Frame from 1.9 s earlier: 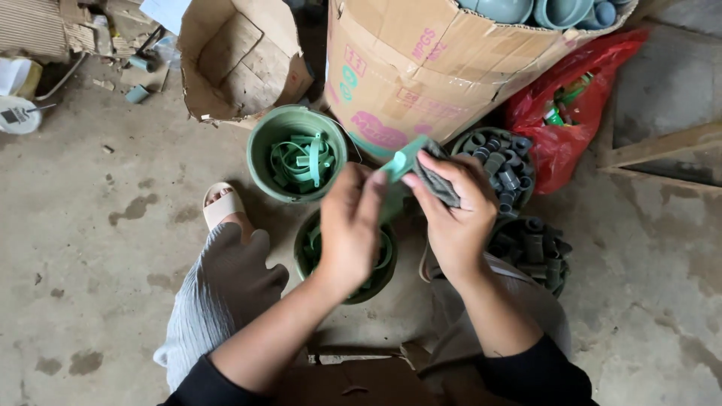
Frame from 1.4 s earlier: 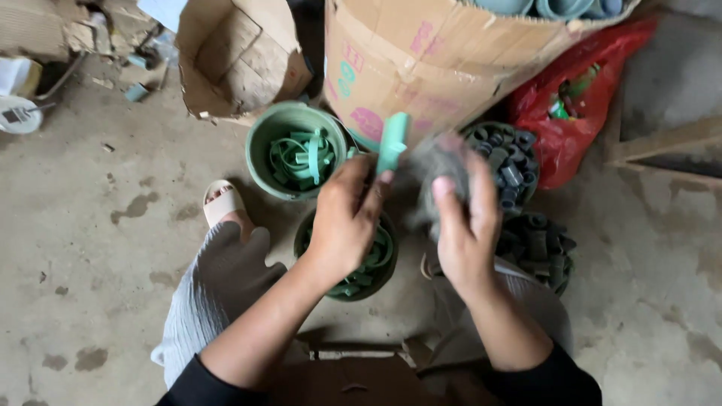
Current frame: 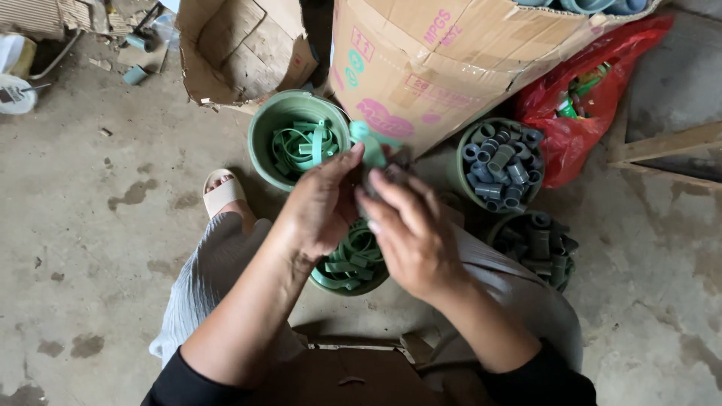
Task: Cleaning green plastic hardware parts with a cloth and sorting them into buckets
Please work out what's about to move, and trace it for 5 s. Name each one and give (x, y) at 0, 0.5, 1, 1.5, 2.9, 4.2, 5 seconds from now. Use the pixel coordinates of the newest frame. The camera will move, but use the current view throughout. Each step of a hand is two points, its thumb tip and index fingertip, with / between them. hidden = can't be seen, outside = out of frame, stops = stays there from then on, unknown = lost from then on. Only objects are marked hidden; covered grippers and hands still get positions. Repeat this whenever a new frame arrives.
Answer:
gray cleaning cloth: (381, 180) (388, 217) (425, 240) (417, 204) (449, 185) (371, 204) (480, 170)
green plastic pipe clamp: (370, 156) (356, 176) (401, 200) (387, 181) (383, 210) (371, 204) (303, 131)
left hand: (368, 140)/(385, 155) (339, 145)/(360, 142) (415, 182)/(395, 182) (382, 145)/(378, 178) (368, 151)/(382, 164) (369, 147)/(385, 152) (304, 128)/(300, 127)
right hand: (374, 220)/(361, 195) (374, 223)/(386, 208) (417, 186)/(408, 181) (406, 202)/(407, 178) (446, 166)/(455, 158) (361, 224)/(363, 201) (503, 145)/(487, 137)

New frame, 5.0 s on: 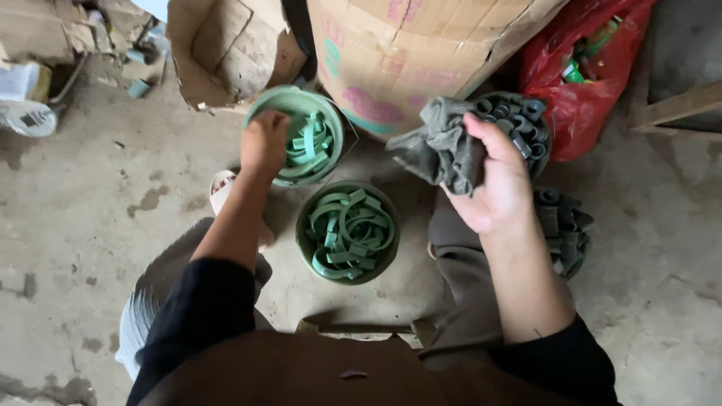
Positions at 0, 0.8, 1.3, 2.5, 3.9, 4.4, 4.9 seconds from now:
gray cleaning cloth: (443, 144) (389, 182) (363, 180) (479, 154) (440, 129) (393, 166) (384, 177)
green plastic pipe clamp: hidden hidden hidden (344, 221) (359, 140) (362, 195) (348, 189)
left hand: (289, 119)/(286, 119) (374, 184)/(362, 175) (355, 170)/(349, 150) (356, 223)/(333, 226) (358, 173)/(370, 162) (360, 189)/(346, 220) (354, 186)/(355, 211)
right hand: (464, 115)/(448, 109) (395, 144)/(384, 135) (386, 169)/(390, 123) (498, 113)/(488, 108) (432, 110)/(458, 76) (408, 156)/(389, 142) (378, 177)/(366, 139)

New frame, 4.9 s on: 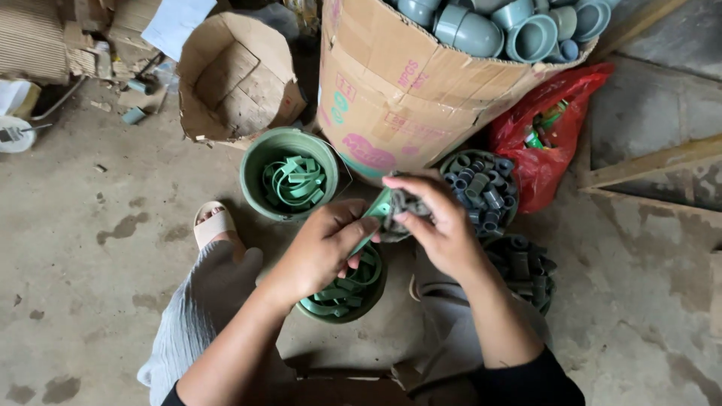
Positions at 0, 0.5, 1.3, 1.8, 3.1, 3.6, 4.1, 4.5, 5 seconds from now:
gray cleaning cloth: (403, 214) (433, 203) (430, 193) (423, 193) (371, 263) (409, 256) (406, 244) (421, 211) (402, 228)
green plastic pipe clamp: (370, 223) (365, 240) (362, 229) (362, 230) (340, 225) (389, 241) (376, 215) (366, 189) (351, 187)
left hand: (377, 221)/(375, 243) (383, 224)/(385, 248) (403, 243)/(384, 252) (408, 250)/(390, 253) (315, 165)/(328, 194) (387, 196)/(379, 215) (336, 166)/(351, 199) (312, 161)/(331, 189) (315, 169)/(334, 205)
right hand: (396, 214)/(389, 181) (426, 201)/(419, 182) (404, 192)/(404, 181) (415, 189)/(411, 166) (343, 267)/(342, 271) (397, 232)/(389, 240) (386, 251)/(379, 242) (417, 225)/(390, 197) (390, 245)/(387, 192)

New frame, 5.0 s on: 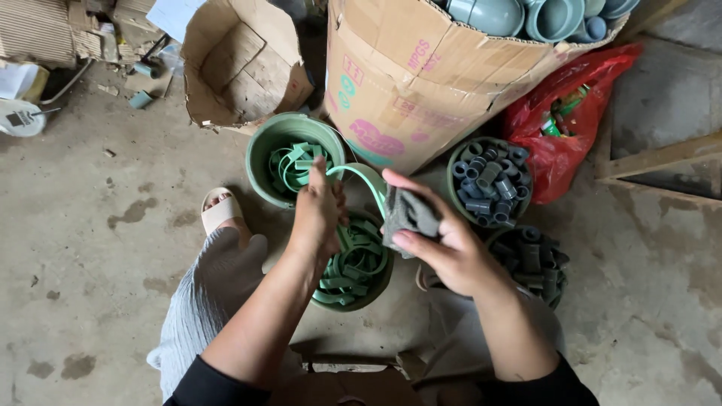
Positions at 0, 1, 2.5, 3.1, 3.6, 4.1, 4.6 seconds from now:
gray cleaning cloth: (408, 219) (468, 196) (361, 213) (403, 276) (471, 176) (471, 193) (467, 175)
green plastic pipe clamp: (357, 175) (389, 244) (351, 228) (314, 169) (305, 169) hidden hidden
left hand: (320, 156)/(338, 193) (417, 220)/(422, 233) (348, 164)/(377, 172) (310, 143)/(314, 147) (330, 204)/(314, 213) (342, 282)/(356, 260) (377, 240)/(370, 251)
right hand: (396, 237)/(393, 181) (469, 179)/(438, 164) (353, 238)/(348, 213) (413, 267)/(385, 274) (474, 169)/(465, 157) (478, 161)/(472, 161) (483, 141)/(463, 146)

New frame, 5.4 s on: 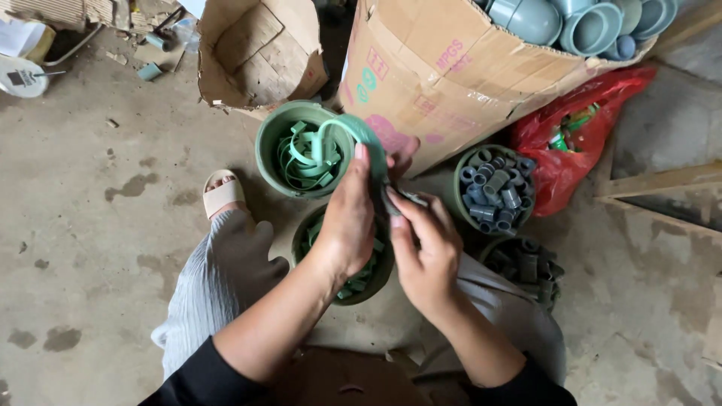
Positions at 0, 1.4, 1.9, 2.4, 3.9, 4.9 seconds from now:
gray cleaning cloth: (402, 203) (406, 201) (428, 193) (395, 201) (456, 228) (457, 211)
green plastic pipe clamp: (359, 138) (357, 165) (393, 175) (408, 190) (407, 163) (405, 191)
left hand: (367, 140)/(403, 153) (356, 138)/(382, 163) (362, 160)/(393, 177) (355, 165)/(412, 186) (374, 165)/(395, 159) (418, 198)/(389, 180)
right hand: (395, 216)/(388, 194) (397, 217)/(393, 184) (427, 210)/(417, 194) (405, 216)/(401, 224) (457, 202)/(439, 187) (436, 205)/(444, 179)

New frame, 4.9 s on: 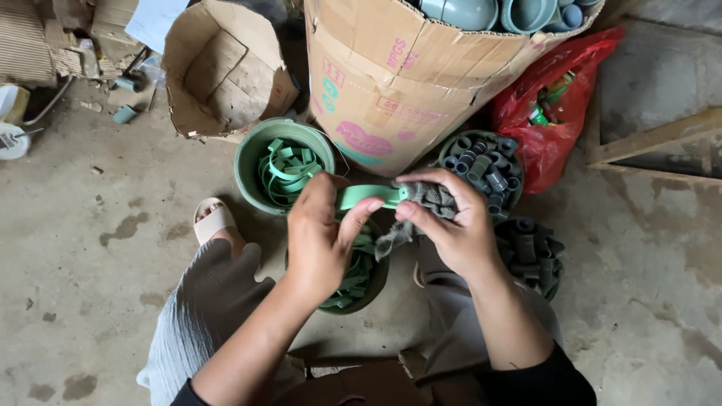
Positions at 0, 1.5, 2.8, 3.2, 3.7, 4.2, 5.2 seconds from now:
gray cleaning cloth: (420, 210) (361, 194) (443, 179) (442, 180) (438, 172) (407, 188) (429, 194)
green plastic pipe clamp: (365, 197) (356, 209) (329, 178) hidden hidden hidden hidden
green plastic pipe clamp: hidden hidden hidden (318, 264) (358, 222) (371, 215) (353, 200)
left hand: (377, 203)/(349, 189) (342, 179)/(366, 190) (330, 257)/(321, 262) (333, 297)/(325, 276) (355, 243)/(344, 242) (371, 194)/(384, 212) (348, 188)/(342, 200)
right hand: (397, 207)/(403, 179) (365, 212)/(345, 194) (476, 155)/(454, 146) (474, 153)/(449, 152) (470, 153)/(439, 145) (413, 186)/(420, 152) (408, 222)/(397, 183)

